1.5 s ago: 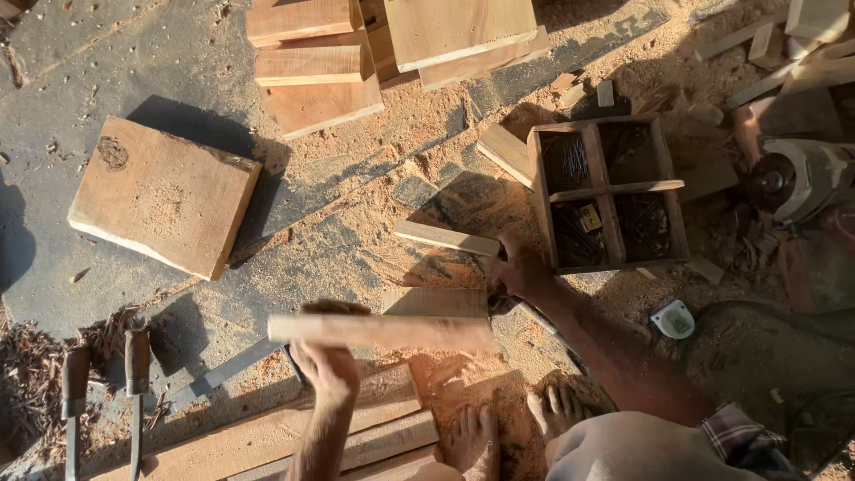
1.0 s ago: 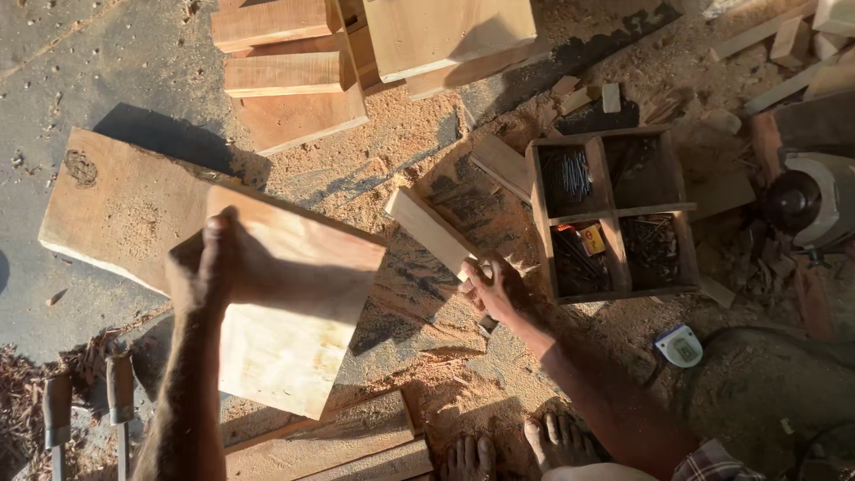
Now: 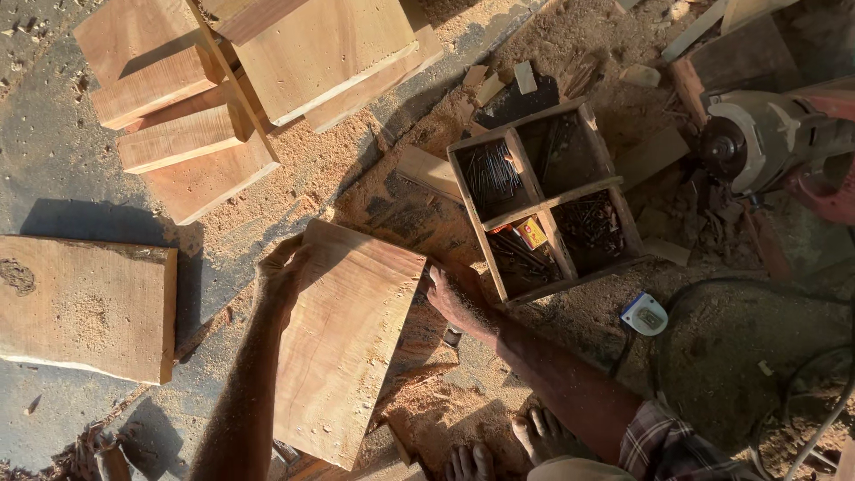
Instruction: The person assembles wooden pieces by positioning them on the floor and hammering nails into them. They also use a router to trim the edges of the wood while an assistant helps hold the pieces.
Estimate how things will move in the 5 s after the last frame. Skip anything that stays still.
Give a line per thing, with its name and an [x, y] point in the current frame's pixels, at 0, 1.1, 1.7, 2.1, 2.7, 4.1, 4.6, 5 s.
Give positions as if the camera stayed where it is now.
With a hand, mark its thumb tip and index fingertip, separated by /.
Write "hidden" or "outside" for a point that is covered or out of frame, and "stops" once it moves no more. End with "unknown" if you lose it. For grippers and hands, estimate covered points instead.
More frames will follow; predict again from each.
wide wooden board with attached leg: [345, 341] [345, 345] [350, 352] [354, 353] [337, 475] [370, 351] [361, 351] [358, 347]
left hand: [311, 246]/[311, 234] [313, 240]/[310, 228] [313, 247]/[301, 226] [295, 247]/[300, 267] [507, 446]/[490, 439] [328, 256]/[333, 255] [319, 265]/[316, 257] [312, 262]/[312, 258]
right hand: [424, 283]/[425, 260] [429, 320]/[432, 278] [433, 329]/[430, 285] [433, 290]/[434, 274] [480, 318]/[471, 281] [450, 290]/[445, 274] [447, 269]/[432, 260] [446, 264]/[429, 258]

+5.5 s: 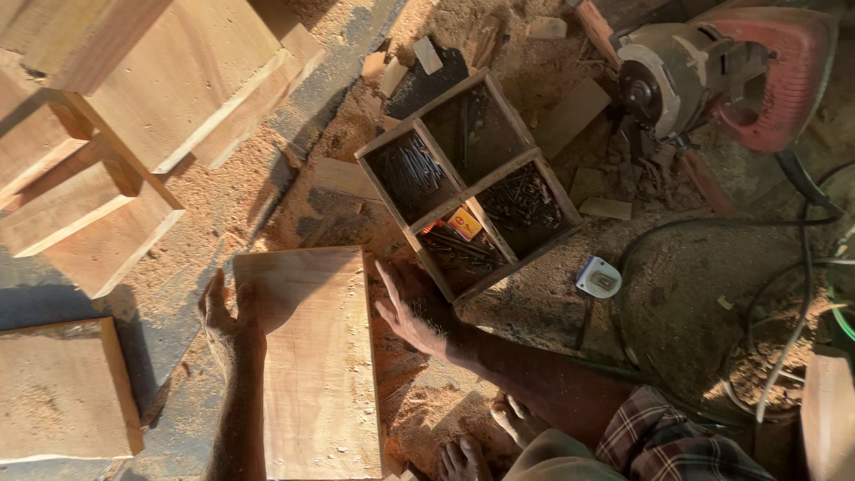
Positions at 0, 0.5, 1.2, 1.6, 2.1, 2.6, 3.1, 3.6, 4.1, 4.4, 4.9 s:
claw hammer: [479, 337] [479, 337] [479, 337] [519, 328] [514, 325] [513, 328] [447, 287] [408, 261] [440, 249] [457, 259] [452, 250]
left hand: [245, 286]/[218, 269] [375, 350]/[329, 310] [406, 406]/[386, 375] [529, 392]/[537, 363] [397, 338]/[398, 322] [334, 251]/[337, 249] [331, 262]/[331, 254] [342, 263]/[337, 252] [352, 275]/[343, 257] [286, 254]/[270, 244] [343, 254]/[340, 242]
right hand: [377, 297]/[379, 259] [656, 331]/[655, 320] [510, 352]/[521, 349] [560, 351]/[566, 335] [568, 358]/[571, 332] [552, 374]/[547, 348] [469, 355]/[446, 301] [439, 316]/[405, 275] [467, 314]/[440, 262] [486, 339]/[462, 282] [476, 312]/[451, 259]

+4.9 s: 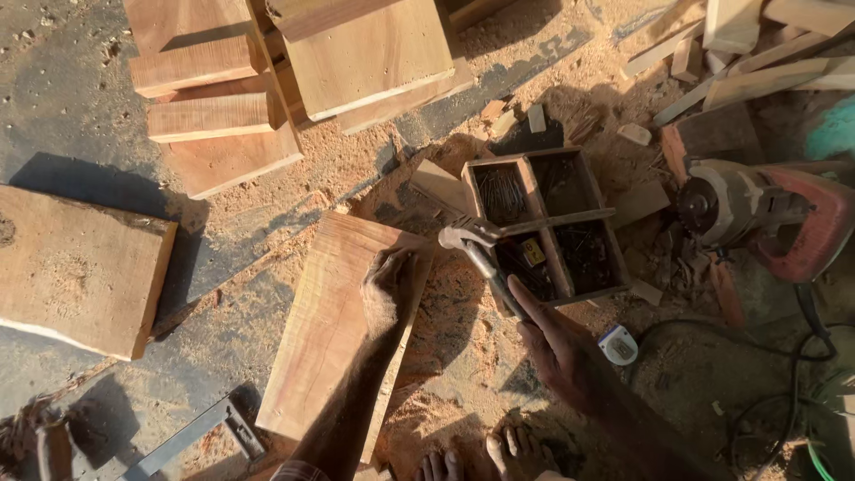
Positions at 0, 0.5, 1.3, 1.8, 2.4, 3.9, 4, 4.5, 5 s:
claw hammer: [500, 283] [453, 276] [536, 304] [521, 383] [381, 195] [246, 378] [239, 370] [395, 301] [436, 308]
wooden four-compartment nail box: [545, 226] [545, 226] [545, 226] [545, 226] [545, 226] [545, 226] [545, 226] [529, 251] [520, 211]
left hand: [410, 258]/[410, 247] [409, 260]/[407, 252] [337, 236]/[325, 216] [411, 363]/[400, 317] [390, 281]/[383, 260] [407, 310]/[411, 299] [413, 325]/[418, 313] [455, 385]/[470, 380] [464, 401]/[475, 396]
right hand: [522, 329]/[514, 280] [494, 325]/[481, 290] [558, 359]/[553, 311] [467, 368]/[443, 336] [365, 222]/[361, 215] [400, 285]/[392, 262] [424, 324]/[422, 306] [557, 287]/[560, 285] [555, 234]/[556, 227]

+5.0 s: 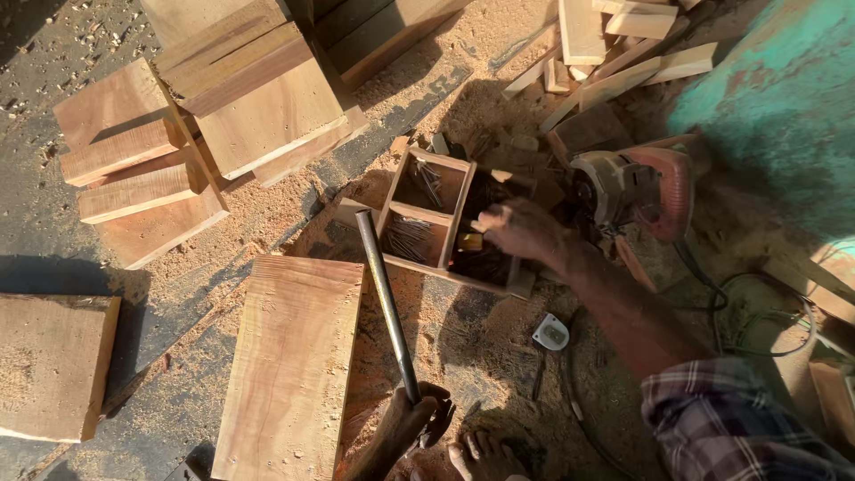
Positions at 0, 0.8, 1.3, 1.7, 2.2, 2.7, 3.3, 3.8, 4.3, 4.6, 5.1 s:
claw hammer: [394, 325] [446, 310] [444, 308] [444, 308] [444, 308] [448, 301] [480, 341] [405, 274] [400, 295] [388, 268] [409, 269]
wooden four-compartment nail box: [454, 220] [452, 171] [463, 169] stops
small metal nail: hidden hidden hidden [471, 180] [406, 290] [336, 261] hidden hidden hidden hidden [350, 283]
left hand: [433, 409]/[444, 404] [474, 377]/[472, 381] [258, 280]/[248, 278] [261, 285]/[254, 279] [289, 283]/[270, 268] [340, 283]/[341, 273] [339, 276]/[337, 268] [343, 279]/[342, 271] [350, 283]/[347, 274] [350, 283]/[347, 277] [363, 309]/[315, 285]
right hand: [490, 236]/[490, 230] [478, 200]/[476, 199] [491, 197]/[486, 187] [480, 185]/[483, 182] [408, 298]/[407, 295] [428, 304]/[424, 302] [509, 337]/[509, 327] [429, 311]/[411, 266] [430, 322]/[404, 288] [420, 313]/[398, 275] [443, 313]/[428, 283]

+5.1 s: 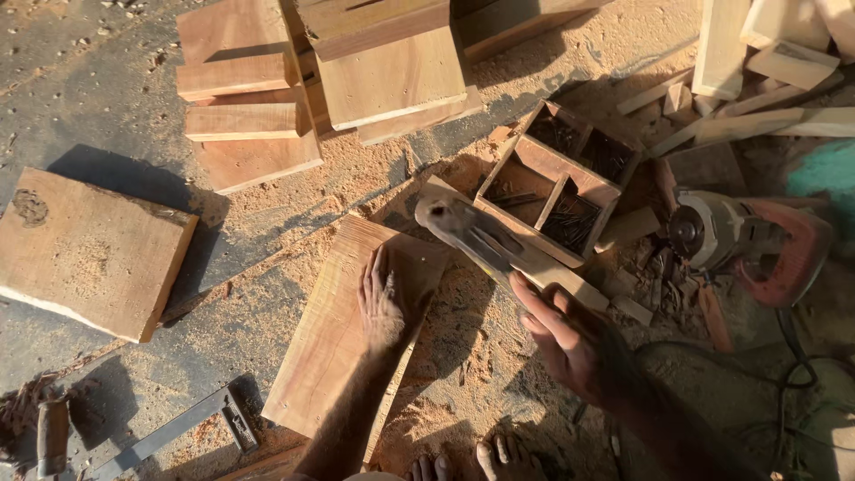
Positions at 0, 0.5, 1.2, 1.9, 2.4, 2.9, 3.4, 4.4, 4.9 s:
claw hammer: [500, 267] [489, 266] [459, 273] [449, 284] [479, 254] [463, 290] [452, 268] [462, 276] [513, 319]
left hand: [431, 289]/[392, 255] [425, 313]/[395, 275] unknown
right hand: [526, 320]/[520, 287] [525, 331]/[517, 298] [491, 317]/[481, 283] [480, 320]/[469, 285] [507, 320]/[501, 285] [487, 324]/[470, 284] [489, 322]/[476, 287] [491, 315]/[481, 280] [523, 364]/[521, 323]

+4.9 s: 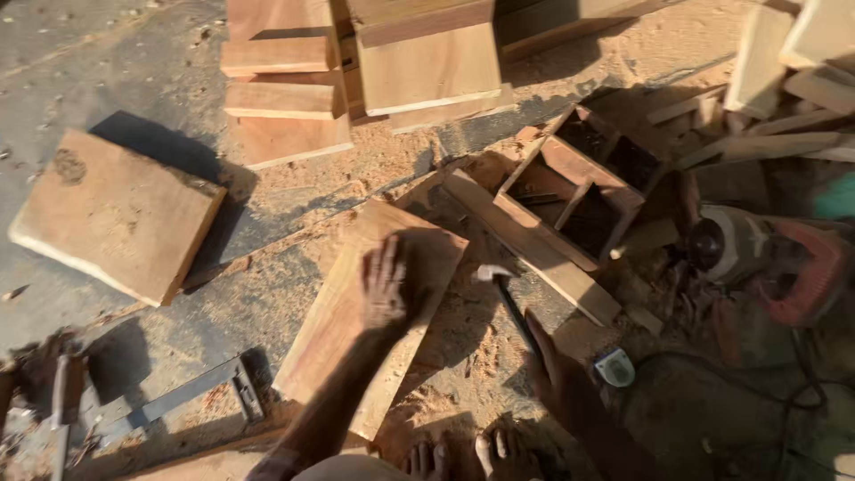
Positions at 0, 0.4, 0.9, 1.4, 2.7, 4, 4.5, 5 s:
wide wooden board with attached leg: [370, 318] [372, 313] [325, 343] [328, 331] [341, 338] stops
claw hammer: [518, 321] [534, 414] [534, 414] [534, 414] [520, 380] [446, 277] [495, 243] [501, 284]
left hand: [409, 278]/[390, 247] [368, 219]/[369, 208] [404, 351]/[423, 320] [411, 352]/[424, 322] [411, 254]/[414, 257] [415, 268]/[418, 260] [403, 271]/[410, 256] [394, 261]/[396, 244]
right hand: [525, 365]/[526, 325] [579, 332]/[575, 322] [581, 229]/[582, 226] [568, 215]/[573, 203] [521, 402]/[529, 372] [473, 319]/[461, 277] [507, 309]/[509, 294] [475, 317]/[460, 273]

